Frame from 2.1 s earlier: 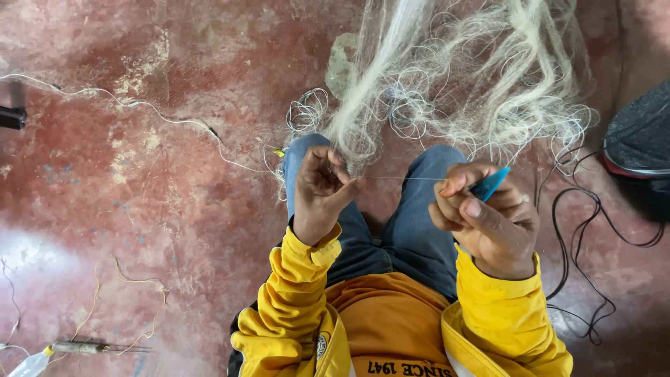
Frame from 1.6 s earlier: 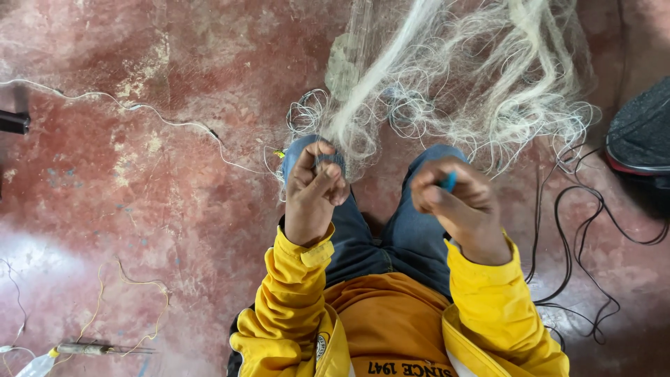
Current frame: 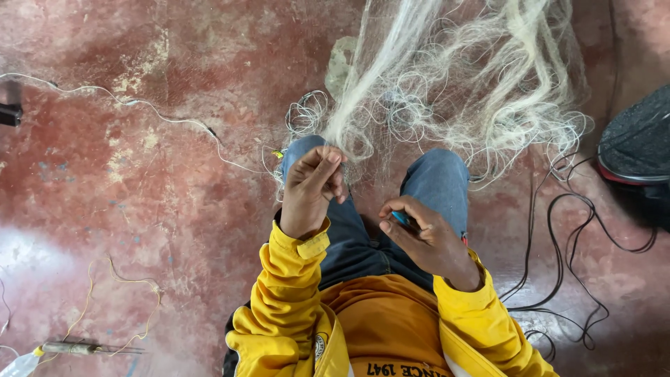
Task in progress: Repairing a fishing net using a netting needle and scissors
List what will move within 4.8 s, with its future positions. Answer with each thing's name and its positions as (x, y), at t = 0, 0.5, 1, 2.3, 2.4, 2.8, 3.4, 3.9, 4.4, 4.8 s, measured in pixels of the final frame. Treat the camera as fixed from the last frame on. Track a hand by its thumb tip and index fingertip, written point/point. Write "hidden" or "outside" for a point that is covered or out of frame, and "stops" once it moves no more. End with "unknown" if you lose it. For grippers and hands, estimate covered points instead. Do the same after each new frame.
blue netting needle: (403, 218) (400, 220) (399, 223) (384, 154) (382, 154) (381, 161) (483, 175) (428, 273) (379, 177) (381, 177)
white fishing net: (372, 79) (367, 77) (365, 77) (352, 74) (350, 74) (348, 74) (350, 75) (352, 76) stops
left hand: (333, 155)/(342, 159) (318, 149)/(326, 153) (315, 160)/(322, 155) (341, 180)/(340, 172) (340, 180)/(339, 172) (334, 177)/(339, 169) (337, 174)/(336, 166) (371, 182)/(349, 163) (372, 195)/(352, 170) (347, 178)/(349, 171)
right hand: (387, 221)/(381, 211) (385, 224)/(380, 206) (384, 229)/(379, 203) (388, 153)/(379, 141) (387, 155)/(380, 142) (382, 166)/(374, 149) (476, 188)/(468, 172) (418, 275)/(403, 263) (379, 180)/(380, 169) (389, 181)/(386, 165)

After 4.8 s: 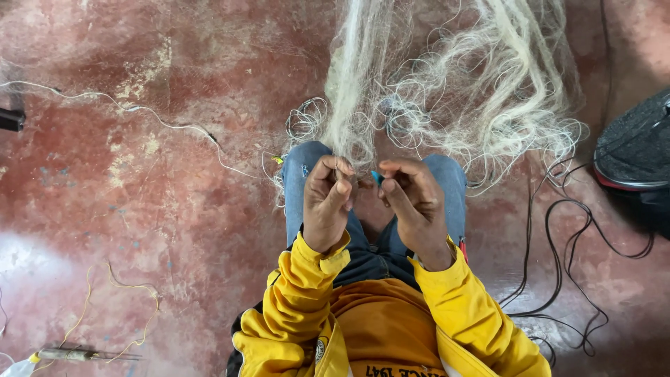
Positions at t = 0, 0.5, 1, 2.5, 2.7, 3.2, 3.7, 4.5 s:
blue netting needle: (379, 179) (431, 185) (466, 258) (372, 293) (378, 294) (381, 185) (369, 181) (390, 179)
left hand: (347, 181)/(348, 174) (341, 174)/(340, 167) (326, 171)/(332, 163) (333, 175)/(340, 166) (344, 182)/(344, 167) (357, 186)/(344, 173) (327, 165)/(344, 173) (349, 167)/(349, 169)
right hand: (387, 183)/(384, 167) (447, 196)/(438, 180) (461, 265)/(443, 257) (370, 300)/(357, 288) (377, 300)/(366, 293) (377, 186)/(370, 173) (370, 179)/(366, 163) (413, 189)/(409, 182)

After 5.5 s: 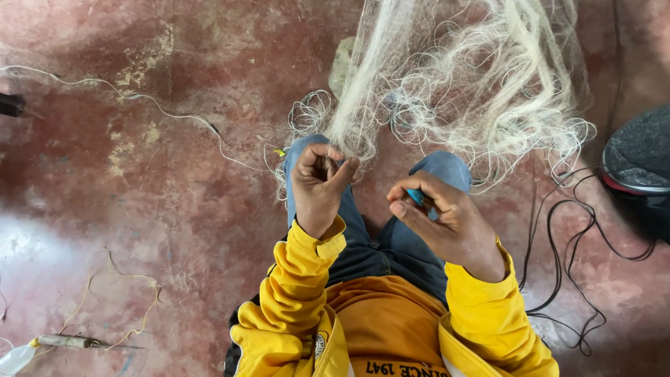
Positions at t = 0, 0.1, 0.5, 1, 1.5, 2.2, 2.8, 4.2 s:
blue netting needle: (419, 199) (423, 201) (436, 204) (429, 206) (412, 209) (413, 213) (382, 164) (379, 155)
left hand: (356, 162)/(341, 161) (356, 162)/(341, 161) (364, 162)/(348, 145) (338, 150)/(343, 145) (307, 144)/(314, 138) (332, 157)/(321, 161) (328, 146)/(320, 159) (346, 146)/(339, 161)
right hand: (394, 208)/(390, 196) (397, 207)/(393, 197) (414, 203)/(402, 212) (412, 211)/(400, 214) (398, 205)/(387, 209) (394, 213)/(382, 210) (388, 169)/(379, 153) (385, 155)/(374, 147)

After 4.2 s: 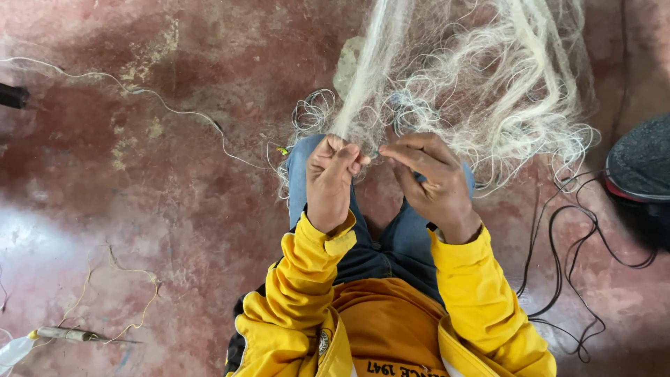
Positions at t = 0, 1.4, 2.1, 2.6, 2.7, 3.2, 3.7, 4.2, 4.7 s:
blue netting needle: (387, 156) (417, 189) (411, 237) (437, 227) (442, 244) (421, 205) (391, 143) (377, 132) (461, 177)
left hand: (353, 146)/(345, 160) (346, 142)/(342, 157) (368, 151)/(341, 167) (377, 159)/(353, 164) (368, 149)/(349, 159) (338, 149)/(332, 148) (298, 167)/(297, 154) (261, 166)/(263, 153) (260, 150)/(263, 142)
right hand: (394, 156)/(383, 147) (398, 187)/(393, 177) (383, 224)/(366, 211) (401, 214)/(389, 204) (395, 230)/(385, 221) (400, 203)/(391, 191) (383, 143)/(378, 124) (357, 130)/(363, 127) (445, 176)/(446, 175)

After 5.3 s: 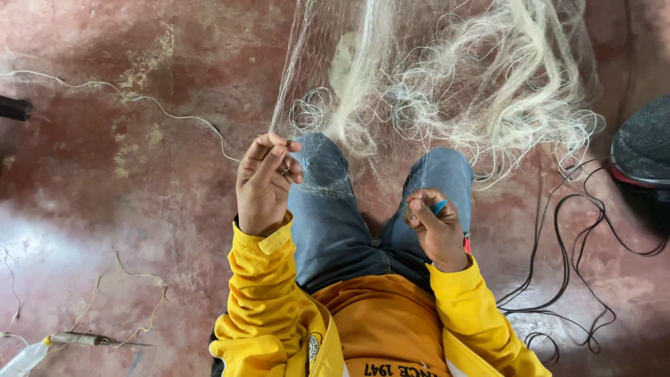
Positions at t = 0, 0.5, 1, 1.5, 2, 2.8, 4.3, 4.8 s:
blue netting needle: (439, 207) (442, 214) (440, 218) (438, 218) (452, 231) (443, 242) (438, 230) (423, 224)
white fishing net: (364, 79) (362, 78) (370, 75) (370, 72) (376, 69) (368, 50) (356, 38) (354, 40)
left hand: (278, 147)/(281, 142) (329, 154)/(291, 126) (296, 160)/(287, 119) (309, 166)/(292, 123) (306, 91)/(307, 91) (269, 91)/(255, 81) (293, 39)/(291, 35) (310, 43)/(309, 43)
right hand: (414, 204)/(412, 198) (419, 211)/(415, 206) (416, 215)/(411, 210) (421, 216)/(417, 216) (432, 227)/(430, 228) (427, 243)/(425, 238) (420, 231)/(421, 227) (405, 226)/(405, 222)

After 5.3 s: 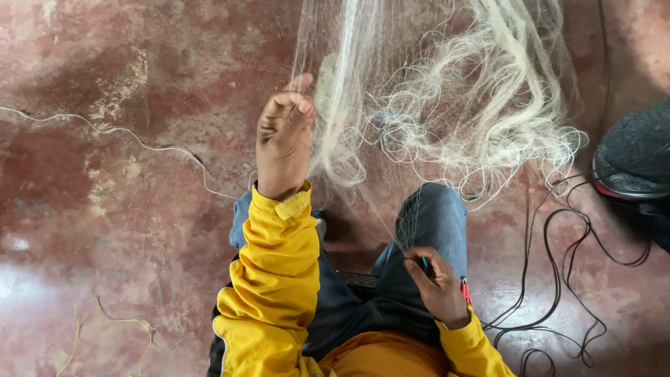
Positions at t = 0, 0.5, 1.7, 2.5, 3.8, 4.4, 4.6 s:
blue netting needle: (425, 263) (426, 261) (427, 265) (423, 265) (502, 199) (407, 131) (426, 132)
white fishing net: (353, 89) (351, 89) (350, 89) (358, 87) (342, 81) (342, 73) (343, 73)
left hand: (309, 112)/(304, 108) (303, 111)/(300, 108) (317, 108)/(311, 109) (325, 100)/(327, 100) (315, 117)/(321, 114) (313, 119)/(317, 119) (306, 119)/(310, 117)
right hand: (408, 265)/(407, 256) (408, 264)/(406, 258) (411, 270)/(410, 262) (405, 268)/(402, 263) (493, 184)/(499, 171) (390, 133)/(383, 132) (405, 128)/(403, 139)

